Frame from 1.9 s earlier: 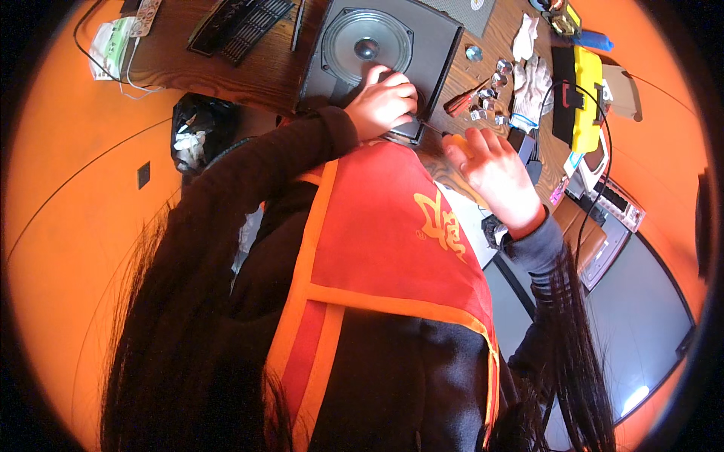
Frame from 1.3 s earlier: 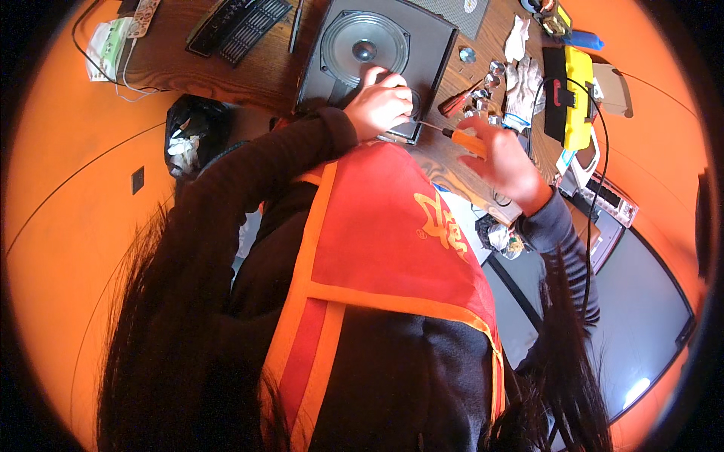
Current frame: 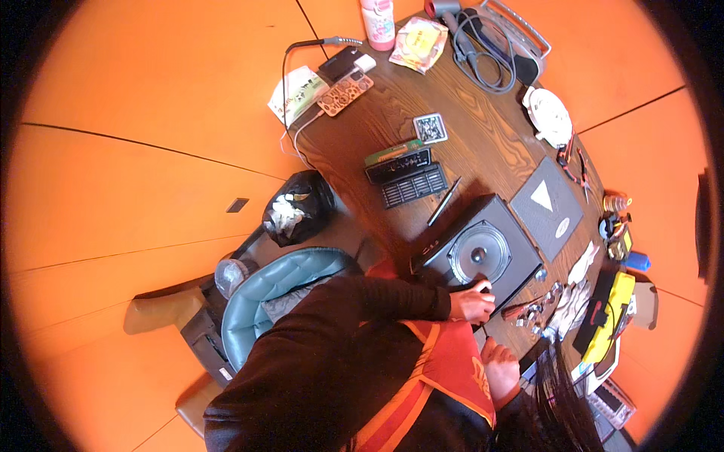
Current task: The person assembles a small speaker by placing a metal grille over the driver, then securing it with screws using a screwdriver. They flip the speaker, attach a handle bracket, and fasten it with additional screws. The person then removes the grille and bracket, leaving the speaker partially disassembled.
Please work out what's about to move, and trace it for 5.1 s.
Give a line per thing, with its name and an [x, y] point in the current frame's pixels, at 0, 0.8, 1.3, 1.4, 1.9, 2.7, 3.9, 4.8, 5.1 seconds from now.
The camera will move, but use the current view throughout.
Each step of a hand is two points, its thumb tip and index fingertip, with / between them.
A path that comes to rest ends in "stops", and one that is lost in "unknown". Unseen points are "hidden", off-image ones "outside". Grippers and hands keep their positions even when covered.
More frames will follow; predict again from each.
yellow-handled screwdriver: [486, 334] [499, 340] [526, 355] [521, 351] [522, 344] [490, 346] [517, 342] [474, 309] [473, 306]
left hand: [479, 325]/[476, 320] [477, 321]/[476, 319] [470, 315]/[476, 311] [468, 314]/[471, 310] [458, 273]/[452, 273] [550, 277]/[550, 276] [458, 241]/[467, 216] [410, 138]/[413, 132] [421, 140]/[429, 138]
right hand: [494, 351]/[497, 350] [507, 350]/[511, 353] [526, 371]/[522, 364] [515, 368]/[510, 362] [521, 359]/[510, 349] [481, 343]/[477, 345] [504, 343]/[508, 336] [460, 306]/[475, 304] [461, 304]/[475, 304]

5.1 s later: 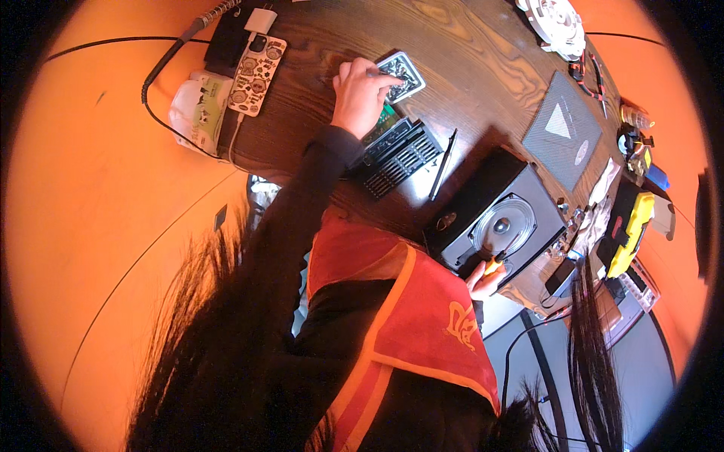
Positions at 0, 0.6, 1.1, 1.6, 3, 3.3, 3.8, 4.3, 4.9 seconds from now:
left hand: [385, 88]/[396, 82] [374, 75]/[387, 72] [364, 77]/[379, 76] [358, 79]/[375, 75] [393, 84]/[398, 81] [387, 84]/[394, 83] [391, 87]/[400, 85] [394, 85]/[399, 81] [365, 82]/[381, 81]

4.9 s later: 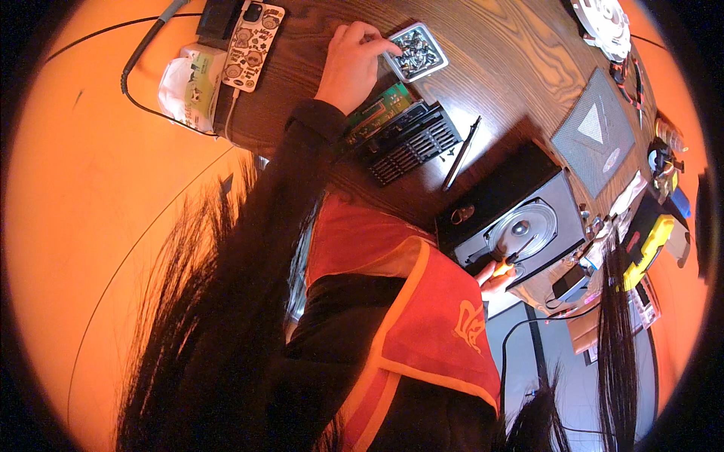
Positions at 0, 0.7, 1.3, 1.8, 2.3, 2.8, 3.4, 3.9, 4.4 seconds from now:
yellow-handled screwdriver: [509, 262] [509, 262] [509, 262] [510, 262] [508, 262] [508, 261] [517, 267] [500, 323] [549, 169]
small metal screw: hidden hidden hidden hidden hidden hidden [465, 111] [493, 298] hidden
left hand: [378, 54]/[397, 54] [401, 53]/[399, 47] [399, 59]/[398, 53] [379, 58]/[394, 57] [396, 66]/[394, 57] [399, 62]/[397, 58] [442, 98]/[461, 110] [484, 283]/[497, 302] [348, 158]/[357, 153]
right hand: [494, 263]/[506, 257] [494, 262]/[508, 258] [494, 263]/[508, 258] [494, 263]/[508, 257] [494, 262]/[507, 257] [494, 262]/[506, 258] [495, 289]/[521, 277] [485, 341]/[513, 338] [535, 187]/[543, 180]

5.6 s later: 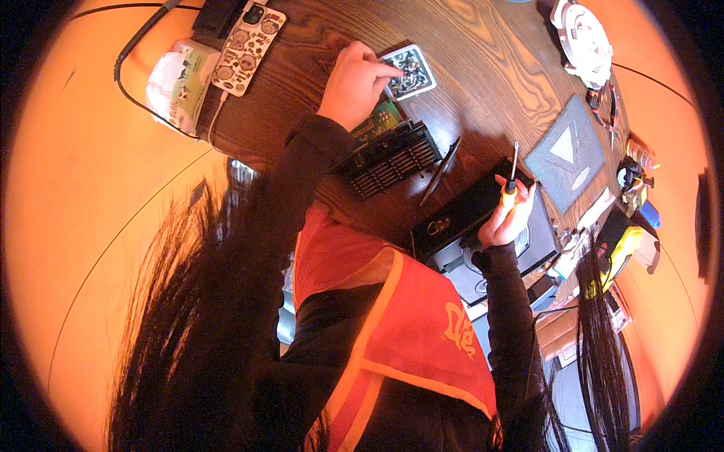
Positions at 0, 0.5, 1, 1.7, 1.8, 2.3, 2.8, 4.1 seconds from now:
yellow-handled screwdriver: [510, 186] [510, 186] [509, 187] [509, 187] [509, 187] [508, 186] [508, 186] [550, 284]
left hand: [387, 79]/[396, 73] [361, 75]/[383, 70] [374, 84]/[403, 85] [362, 77]/[391, 72] [364, 79]/[392, 74] [402, 72]/[397, 65] [396, 61]/[397, 56] [415, 185]/[410, 185]
right hand: [504, 195]/[501, 176] [502, 196]/[497, 178] [501, 196]/[496, 180] [501, 196]/[497, 183] [501, 194]/[497, 183] [498, 199]/[497, 183] [497, 199]/[498, 184] [534, 294]/[536, 277]

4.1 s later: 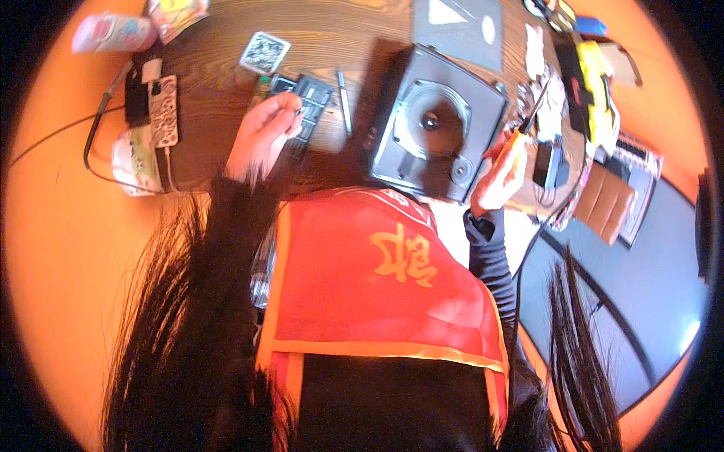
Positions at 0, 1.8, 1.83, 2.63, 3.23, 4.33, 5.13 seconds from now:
yellow-handled screwdriver: [523, 129] [467, 214] [467, 214] [466, 207] [489, 223] [496, 173] [507, 180]
left hand: [291, 110]/[293, 114] [247, 59]/[245, 59] [249, 58]/[247, 57] [260, 90]/[256, 83] [375, 152]/[351, 110] [392, 37]/[389, 28] [431, 9]/[432, 9]
right hand: [512, 148]/[504, 132] [460, 228]/[466, 218] [461, 227]/[466, 218] [462, 223]/[460, 213] [467, 231]/[466, 220] [468, 186]/[479, 180] [502, 60]/[500, 58]

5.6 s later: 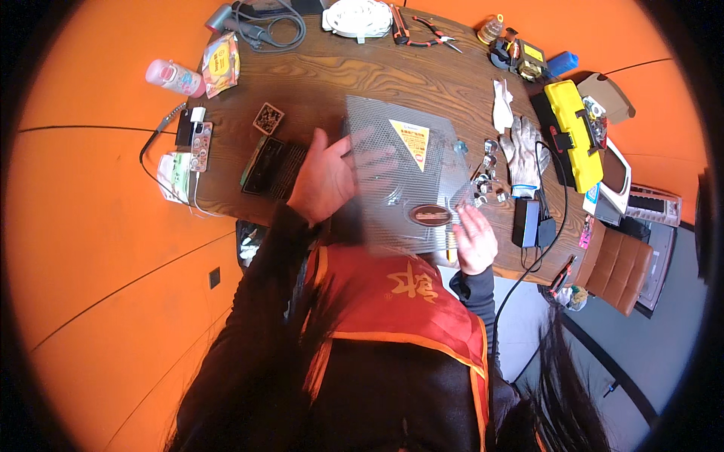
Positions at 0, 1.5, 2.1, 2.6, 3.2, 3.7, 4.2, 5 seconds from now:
perforated metal speaker grille with stickers: [409, 179] [406, 163] [382, 165] [390, 185] [389, 179] stops
left hand: [331, 129]/[377, 132] [364, 157]/[371, 148] [341, 156]/[351, 153] [345, 177]/[356, 177] [344, 166]/[354, 164] [333, 161]/[329, 165] [344, 177]/[337, 178] [333, 156]/[329, 137]
right hand: [452, 231]/[452, 223] [452, 127]/[440, 99] [430, 218]/[447, 195] [439, 229]/[443, 213] [436, 222]/[438, 205] [438, 216]/[438, 201] [436, 216]/[440, 211] [456, 231]/[459, 224]

